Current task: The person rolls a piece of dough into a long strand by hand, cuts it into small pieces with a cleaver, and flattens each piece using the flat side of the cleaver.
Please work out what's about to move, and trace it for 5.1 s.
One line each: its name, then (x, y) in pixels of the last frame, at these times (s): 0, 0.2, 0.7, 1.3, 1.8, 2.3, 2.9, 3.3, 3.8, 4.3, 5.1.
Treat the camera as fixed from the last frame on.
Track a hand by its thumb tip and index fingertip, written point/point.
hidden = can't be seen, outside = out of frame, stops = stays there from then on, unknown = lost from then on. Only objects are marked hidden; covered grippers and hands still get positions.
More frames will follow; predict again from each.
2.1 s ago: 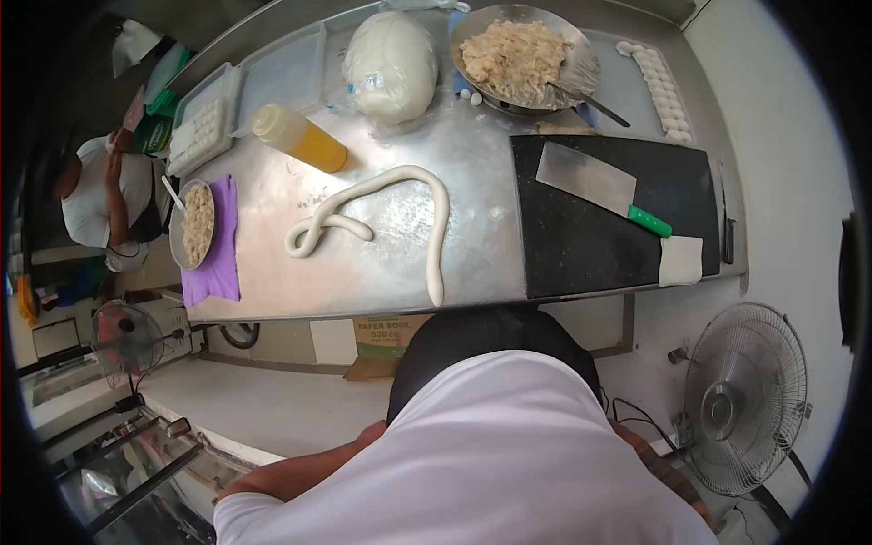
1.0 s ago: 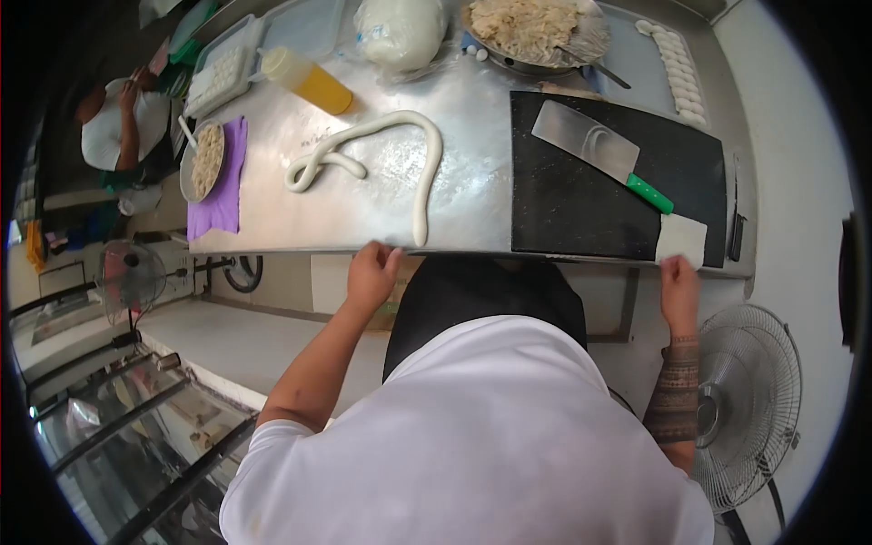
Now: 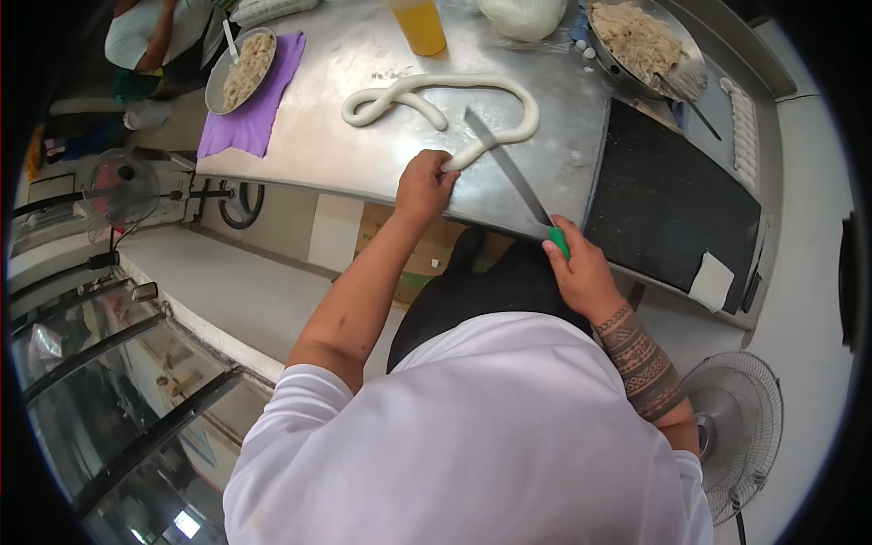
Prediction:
green-handled cleaver: (518, 181) (491, 198) (523, 200) (627, 311) (627, 324) (743, 338) (626, 279) (605, 292) (646, 258) (647, 269) (646, 276)
long white dough strand: (439, 80) (440, 81) (462, 77) stops
small white dough piece: hidden hidden (434, 153) (627, 238) hidden hidden (633, 239) stops
left hand: (457, 173)/(446, 158) (456, 176)/(448, 160) (440, 162)/(438, 145) (626, 242)/(634, 237) (652, 292)/(680, 266) unknown
right hand: (551, 246)/(555, 216) (523, 253)/(526, 229) (541, 271)/(537, 262) (607, 339)/(604, 339) (619, 348)/(612, 354) (720, 343)/(710, 346) (621, 314)/(632, 302) (599, 318)/(611, 305) (632, 283)/(647, 277) (634, 287)/(649, 281) (634, 294)/(642, 289)

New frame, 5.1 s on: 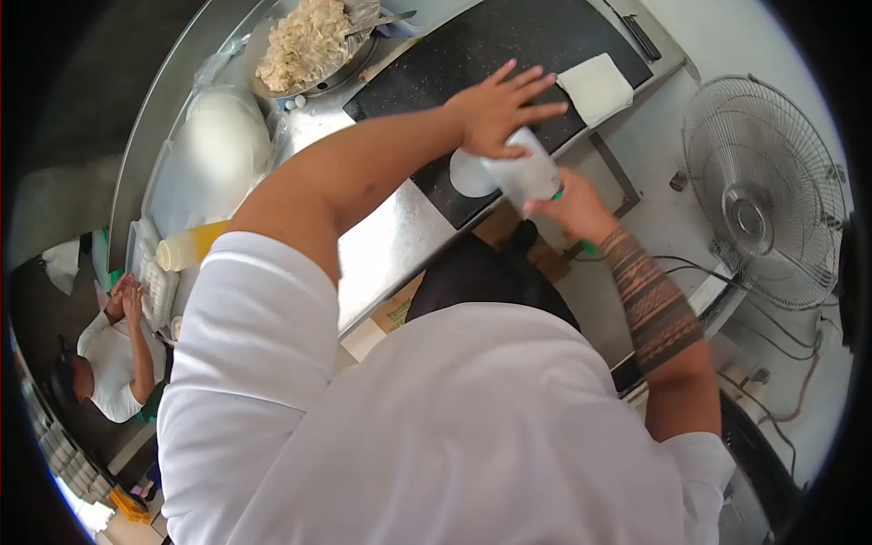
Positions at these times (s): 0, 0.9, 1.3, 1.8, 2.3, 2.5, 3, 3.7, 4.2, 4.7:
green-handled cleaver: (526, 174) (545, 162) (541, 169) (518, 140) (507, 197) (510, 211) (573, 79) (520, 39) (403, 33) (268, 192)
small white dough piece: (473, 172) (473, 172) (473, 172) (466, 169) (409, 89) (391, 91) stops
left hand: (529, 152)/(566, 112) (541, 136)/(570, 98) (496, 109)/(489, 107) (453, 162)/(446, 142) (373, 88)/(368, 69) (362, 104)/(354, 88) (554, 206)/(543, 177) (564, 125)/(543, 123) (518, 109)/(495, 115) (368, 252)/(356, 247)
right hand: (529, 206)/(539, 185) (549, 190)/(560, 165) (563, 202)/(576, 182) (530, 176)/(547, 164) (515, 232)/(530, 227) (519, 245)/(526, 253) (577, 120)/(562, 128) (664, 15)/(658, 15) (518, 84)/(511, 88) (365, 130)/(375, 136)

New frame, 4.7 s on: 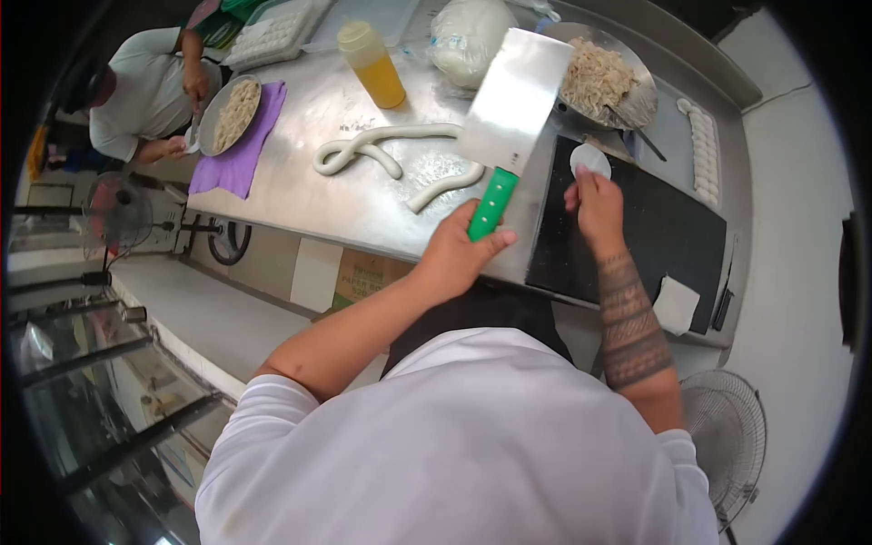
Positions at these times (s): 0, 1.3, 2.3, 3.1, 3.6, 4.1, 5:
green-handled cleaver: (511, 123) (448, 230) (619, 347) (593, 308) (566, 324) (595, 297) (583, 324)
long white dough strand: (398, 132) (397, 132) (415, 127) stops
left hand: (514, 238)/(500, 223) (421, 211)/(409, 198) (595, 309)/(617, 274) (636, 260)/(651, 223) (585, 323)/(624, 311) (606, 287)/(644, 277) (595, 318)/(635, 324)
right hand: (576, 174)/(570, 182) (478, 273)/(493, 271) (612, 367)/(608, 374) (580, 338)/(585, 334) (554, 345)/(561, 340) (584, 315)/(597, 313) (565, 337)/(580, 337)

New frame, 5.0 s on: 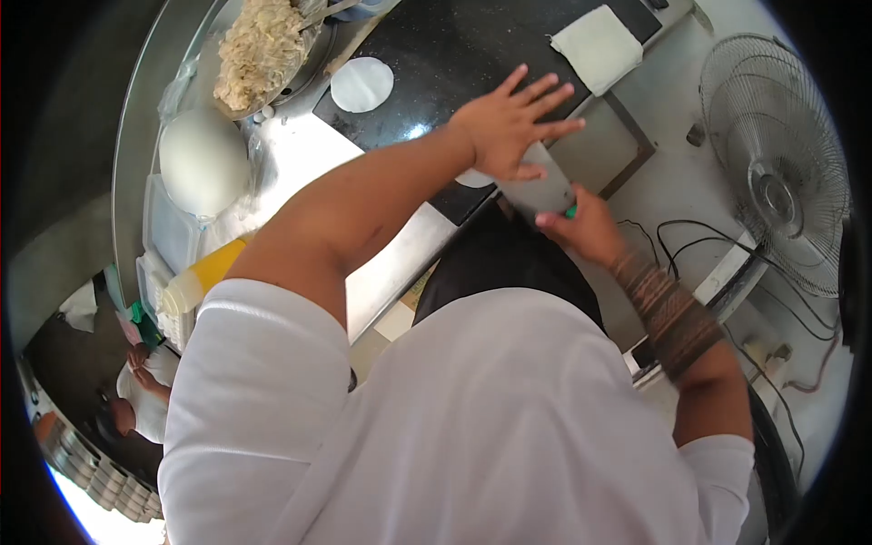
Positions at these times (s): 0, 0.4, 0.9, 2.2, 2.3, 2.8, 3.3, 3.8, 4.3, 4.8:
green-handled cleaver: (540, 187) (527, 166) (531, 132) (506, 120) (486, 170) (502, 193) (424, 213) (337, 282) (364, 241) (554, 195)
small white dough piece: (474, 177) (474, 177) (474, 177) (463, 159) (460, 163) (366, 75) stops
small white dough piece: hidden hidden hidden hidden hidden hidden hidden hidden (319, 292) (467, 189)
left hand: (541, 170)/(581, 126) (531, 140)/(569, 93) (532, 108)/(563, 53) (456, 139)/(449, 119) (457, 142)/(451, 119) (330, 79)/(322, 65) (302, 288)/(293, 285) (340, 275)/(324, 277) (333, 284)/(317, 281) (467, 190)/(466, 179)
right hand: (541, 218)/(558, 190) (533, 196)/(545, 171) (534, 170)/(548, 146) (528, 166)/(545, 144) (505, 198)/(524, 171) (525, 230)/(543, 208) (469, 243)/(471, 219) (390, 277)/(380, 271) (417, 273)/(425, 255) (563, 234)/(567, 233)

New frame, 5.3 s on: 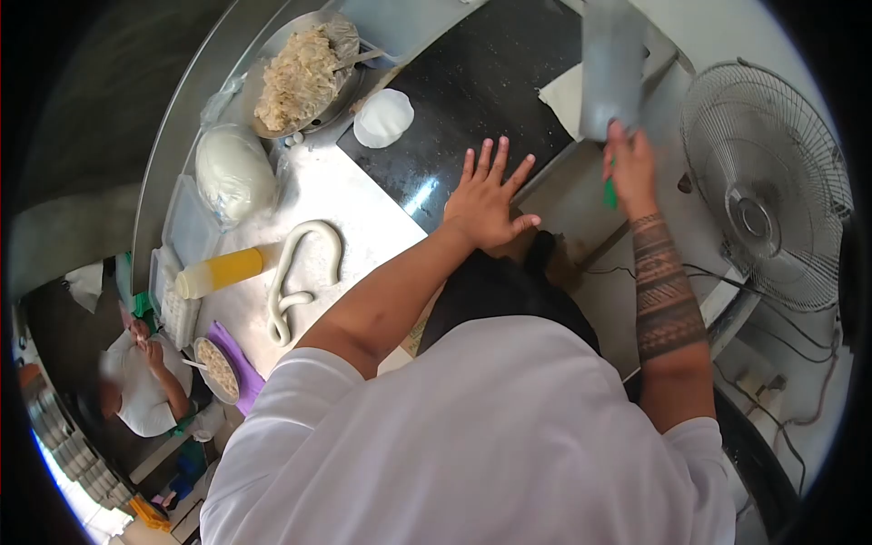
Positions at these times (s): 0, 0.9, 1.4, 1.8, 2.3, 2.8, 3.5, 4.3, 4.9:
green-handled cleaver: (612, 84) (513, 236) (498, 230) (505, 177) (523, 190) (517, 211) (549, 205) (499, 223) (404, 229)
small white dough piece: hidden hidden hidden (452, 204) (452, 204) (452, 204) (448, 200) (403, 97) (395, 106)
left hand: (538, 223)/(532, 160) (517, 216)/(524, 163) (499, 205)/(514, 150) (502, 161)/(514, 112) (523, 170)/(539, 122) (517, 189)/(541, 143) (459, 180)/(450, 172) (376, 95)/(373, 82) (337, 279)/(312, 276)
right hand: (611, 126)/(611, 138) (525, 261)/(533, 234) (507, 254)/(519, 223) (516, 210)/(532, 179) (530, 219)/(544, 190) (519, 241)/(535, 215) (572, 244)/(585, 225) (519, 260)/(532, 243) (448, 252)/(448, 231)

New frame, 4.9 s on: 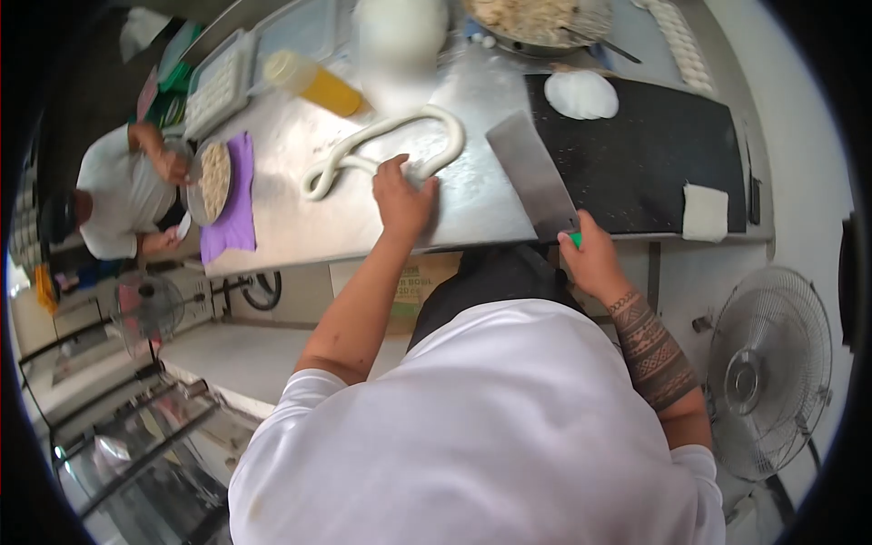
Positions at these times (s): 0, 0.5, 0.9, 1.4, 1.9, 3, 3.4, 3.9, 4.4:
green-handled cleaver: (540, 188) (456, 186) (565, 193) (643, 267) (685, 238) (621, 210) (618, 245) (613, 250) (598, 256)
long white dough strand: (372, 131) (372, 134) (388, 120) stops
small white dough piece: hidden hidden (459, 163) hidden hidden (616, 205) stops
left hand: (430, 179)/(410, 158) (429, 179)/(416, 169) (470, 173)/(466, 155) (595, 235)/(611, 205) (628, 271)/(663, 235) (627, 201)/(664, 182) (629, 237)/(669, 220) (627, 239)/(665, 228) (617, 239)/(657, 227)
right hand: (563, 235)/(571, 219) (504, 215)/(497, 202) (569, 245)/(581, 236) (634, 296)/(636, 299) (677, 255)/(665, 262) (613, 238)/(631, 226) (606, 271)/(624, 260) (599, 269)/(618, 258) (591, 276)/(609, 267)

